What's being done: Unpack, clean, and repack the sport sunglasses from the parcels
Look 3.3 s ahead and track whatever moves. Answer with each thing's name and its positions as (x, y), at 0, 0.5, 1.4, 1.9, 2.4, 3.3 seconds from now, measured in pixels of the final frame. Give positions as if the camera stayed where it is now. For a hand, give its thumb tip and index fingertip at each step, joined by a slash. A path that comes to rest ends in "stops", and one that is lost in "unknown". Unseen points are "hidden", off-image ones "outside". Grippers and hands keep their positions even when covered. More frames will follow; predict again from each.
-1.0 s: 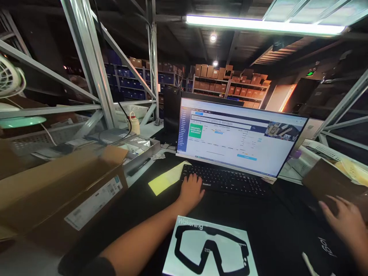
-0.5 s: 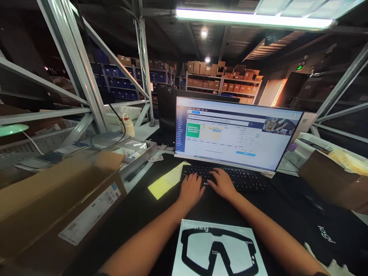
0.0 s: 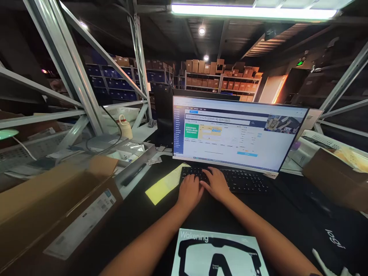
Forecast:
white Wakening sunglasses box: (219, 257) (219, 257) (219, 257) (219, 257) (219, 257) (230, 256)
black computer mouse: (320, 204) (320, 204) (320, 204) (320, 204) (320, 204) (327, 207)
left hand: (200, 185)/(198, 180) (201, 183)/(193, 172) (198, 183)/(194, 177) (198, 179)/(189, 170) (198, 176)/(193, 170) outside/(277, 260)
right hand: (201, 180)/(203, 170) (217, 176)/(213, 173) (215, 177)/(212, 171) (218, 176)/(217, 172) (230, 174)/(231, 173) (310, 202)/(306, 191)

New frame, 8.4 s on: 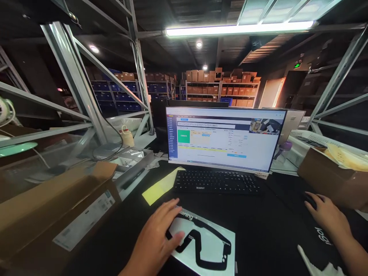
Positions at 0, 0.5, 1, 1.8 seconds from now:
left hand: (182, 236)/(181, 210) (179, 224)/(179, 204) stops

